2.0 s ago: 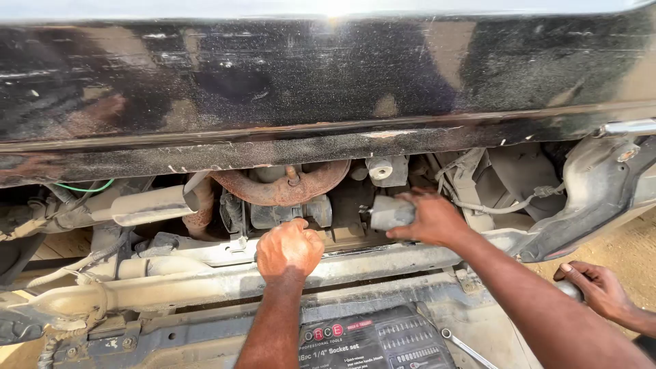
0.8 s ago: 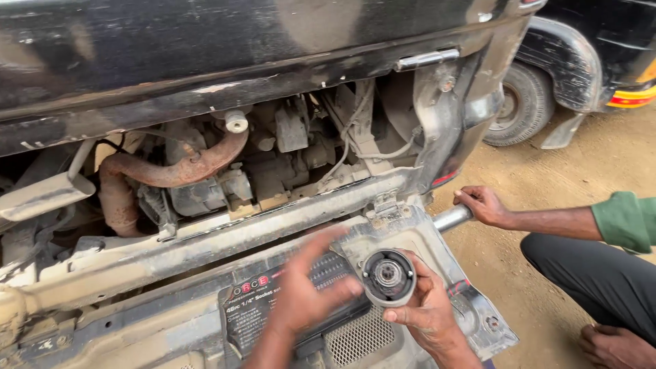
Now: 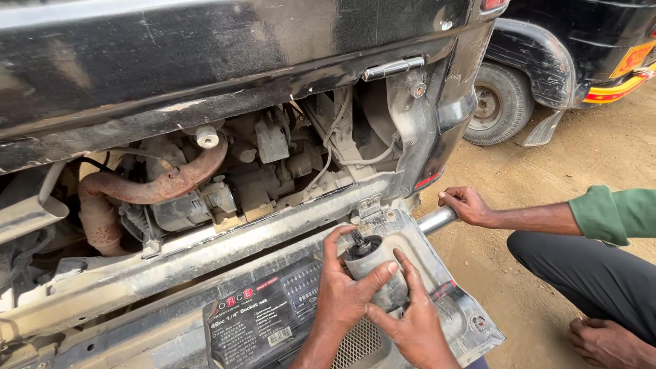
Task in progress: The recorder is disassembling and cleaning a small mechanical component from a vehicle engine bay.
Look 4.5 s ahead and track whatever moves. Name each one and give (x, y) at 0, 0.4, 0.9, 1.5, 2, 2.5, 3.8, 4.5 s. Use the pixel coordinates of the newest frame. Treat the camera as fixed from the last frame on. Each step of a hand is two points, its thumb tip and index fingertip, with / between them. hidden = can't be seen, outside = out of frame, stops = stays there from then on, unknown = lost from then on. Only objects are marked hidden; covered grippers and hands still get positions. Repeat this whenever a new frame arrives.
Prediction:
grey cylindrical motor housing sleeve: (367, 262) (363, 249) (337, 214) (353, 236) (363, 251) hidden (375, 248) (375, 248)
motor armature with shaft: (361, 244) (359, 239) (372, 282) (415, 263) (421, 256) (425, 250) (436, 258) (423, 254)
motor end cap with brush holder: (388, 293) (383, 292) (391, 313) (442, 264) (427, 253) (456, 249) (463, 260) (455, 261)
long thin through bolt: hidden hidden hidden hidden hidden (425, 266) (435, 276) (422, 271)
left hand: (392, 266)/(353, 226) (383, 255)/(356, 226) (358, 209)/(343, 205) (376, 245)/(355, 216) (366, 275)/(366, 239) (383, 259)/(382, 248) (412, 250)/(399, 253) (387, 233)/(387, 263)
right hand: (363, 308)/(395, 248) (355, 302)/(393, 257) (367, 321)/(401, 268) (418, 280)/(440, 244) (405, 266)/(430, 229) (457, 240)/(447, 238) (478, 249)/(453, 248) (462, 259)/(450, 242)

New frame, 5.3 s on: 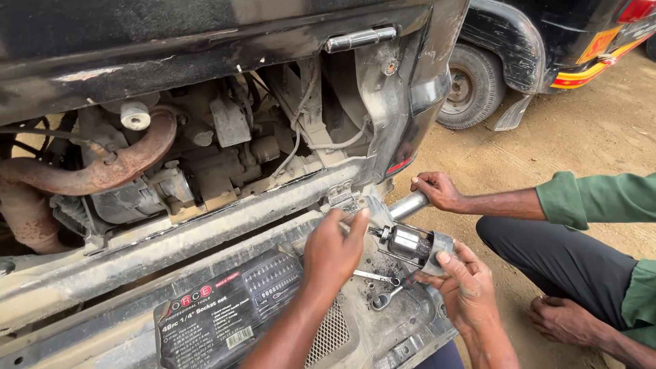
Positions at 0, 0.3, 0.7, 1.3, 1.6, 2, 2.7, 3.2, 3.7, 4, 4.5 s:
motor armature with shaft: (406, 244) (406, 233) (396, 249) (383, 265) (384, 272) (378, 269) (337, 235) stops
motor end cap with brush holder: (438, 254) (417, 266) (398, 280) (388, 291) (386, 294) (382, 297) (354, 264) stops
left hand: (368, 220)/(355, 232) (427, 297)/(381, 251) (422, 297)/(394, 261) (405, 315)/(392, 274) (401, 323)/(392, 273) (394, 324)/(389, 279) (360, 282)/(358, 261) (365, 276)/(362, 264) (370, 269)/(363, 261) stops
right hand: (443, 254)/(434, 240) (447, 260)/(409, 248) (429, 284)/(394, 264) (415, 279)/(400, 270) (413, 286)/(399, 275) (399, 296)/(395, 277) (398, 302)/(409, 283) (355, 295)/(352, 286) (354, 286)/(352, 280) stops

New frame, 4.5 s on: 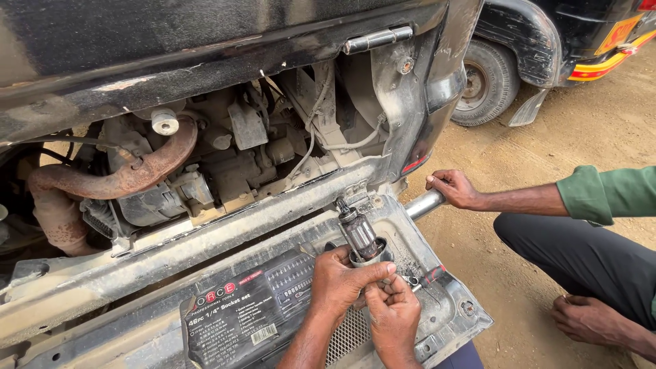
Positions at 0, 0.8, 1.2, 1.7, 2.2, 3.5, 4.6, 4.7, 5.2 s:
motor armature with shaft: (358, 233) (371, 230) (362, 231) (366, 213) (379, 253) (387, 330) (391, 261) stops
motor end cap with brush holder: (371, 257) (362, 261) (365, 259) (358, 242) (346, 259) (349, 335) (348, 290) (361, 282) (396, 210)
left hand: (387, 267)/(377, 259) (387, 274)/(371, 252) (383, 270)/(371, 251) (379, 257)/(353, 219) (347, 274)/(342, 234) (293, 314)/(311, 268) (364, 349)/(355, 255) (350, 333)/(333, 235) (284, 258)/(255, 200)
right hand: (368, 282)/(367, 277) (360, 253)/(362, 235) (376, 282)/(370, 264) (390, 304)/(392, 283) (415, 280)/(430, 237) (382, 358)/(384, 318) (372, 262)/(333, 272) (383, 256)/(351, 265) (385, 227)/(393, 195)

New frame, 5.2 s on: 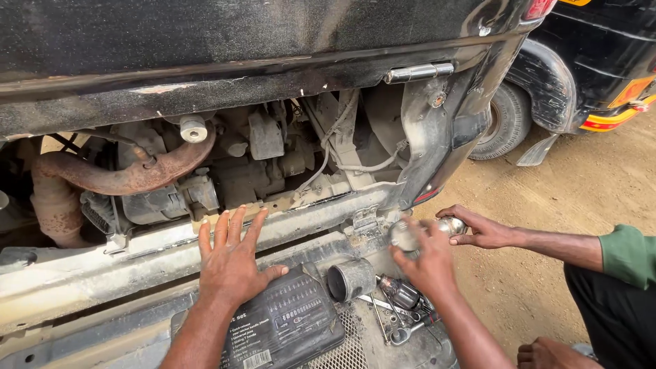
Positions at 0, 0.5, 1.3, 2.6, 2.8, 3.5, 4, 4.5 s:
motor end cap with brush holder: (406, 236) (401, 233) (420, 250) (398, 226) (403, 236) (398, 241) (415, 215) (408, 222)
left hand: (287, 274)/(264, 210) (277, 269)/(263, 208) (248, 269)/(265, 205) (250, 272)/(264, 206) (246, 271)/(264, 206) (251, 277)/(266, 208) (251, 278)/(264, 209) (250, 283)/(260, 209)
right hand: (393, 252)/(404, 220) (388, 247)/(401, 220) (440, 235)/(397, 232) (419, 214)/(396, 216) (424, 215)/(385, 223) (417, 213)/(372, 226) (392, 218)/(423, 200) (390, 222)/(413, 212)

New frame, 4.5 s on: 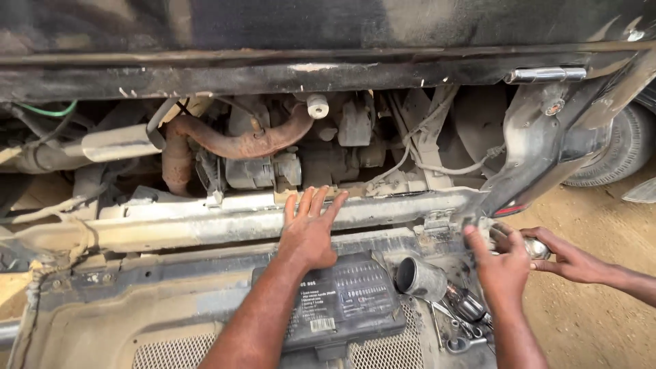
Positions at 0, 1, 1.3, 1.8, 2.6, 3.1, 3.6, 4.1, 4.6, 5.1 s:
motor end cap with brush holder: (488, 234) (337, 283) (340, 281) (314, 276) (258, 299) (301, 301) (311, 320) (336, 326) stops
black socket set case: (328, 302) (328, 302) (328, 302) (315, 307) (168, 330) stops
left hand: (320, 258)/(342, 192) (353, 306)/(335, 258) (356, 303)/(336, 258) (337, 298)/(308, 253) (285, 320)/(258, 269) (314, 330)/(313, 272) (319, 344)/(318, 288) (348, 348)/(335, 298) stops
right hand: (469, 230)/(494, 225) (340, 301)/(345, 278) (336, 297)/(346, 284) (364, 327)/(388, 298) (301, 340)/(299, 318) (310, 316)/(311, 297) (318, 323)/(318, 308) (350, 315)/(355, 309) (348, 332)/(345, 317) (344, 342)/(346, 326)

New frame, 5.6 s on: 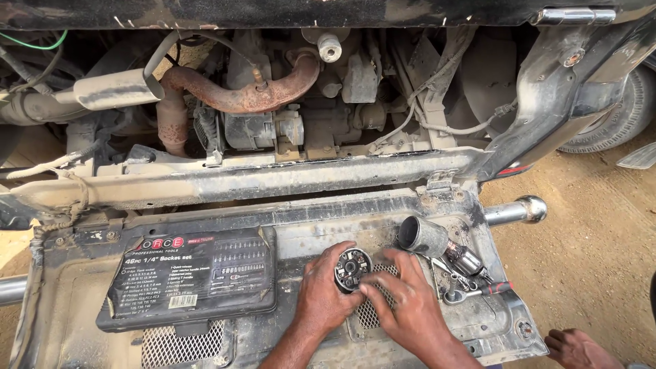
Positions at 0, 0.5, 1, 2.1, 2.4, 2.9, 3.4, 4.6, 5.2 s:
grey cylindrical motor housing sleeve: (423, 237) (423, 237) (423, 237) (423, 237) (423, 237) (423, 237) (423, 237) (432, 231) (471, 191)
left hand: (367, 293)/(351, 242) (355, 286)/(350, 242) (371, 299)/(357, 245) (379, 310)/(361, 247) stops
right hand: (363, 293)/(368, 287) (354, 293)/(360, 283) (381, 279)/(377, 268) (372, 259)/(375, 249) (374, 253)/(376, 244) (381, 272)/(380, 258) (367, 290)/(372, 281) (426, 257)/(435, 212) (449, 212)/(469, 173)

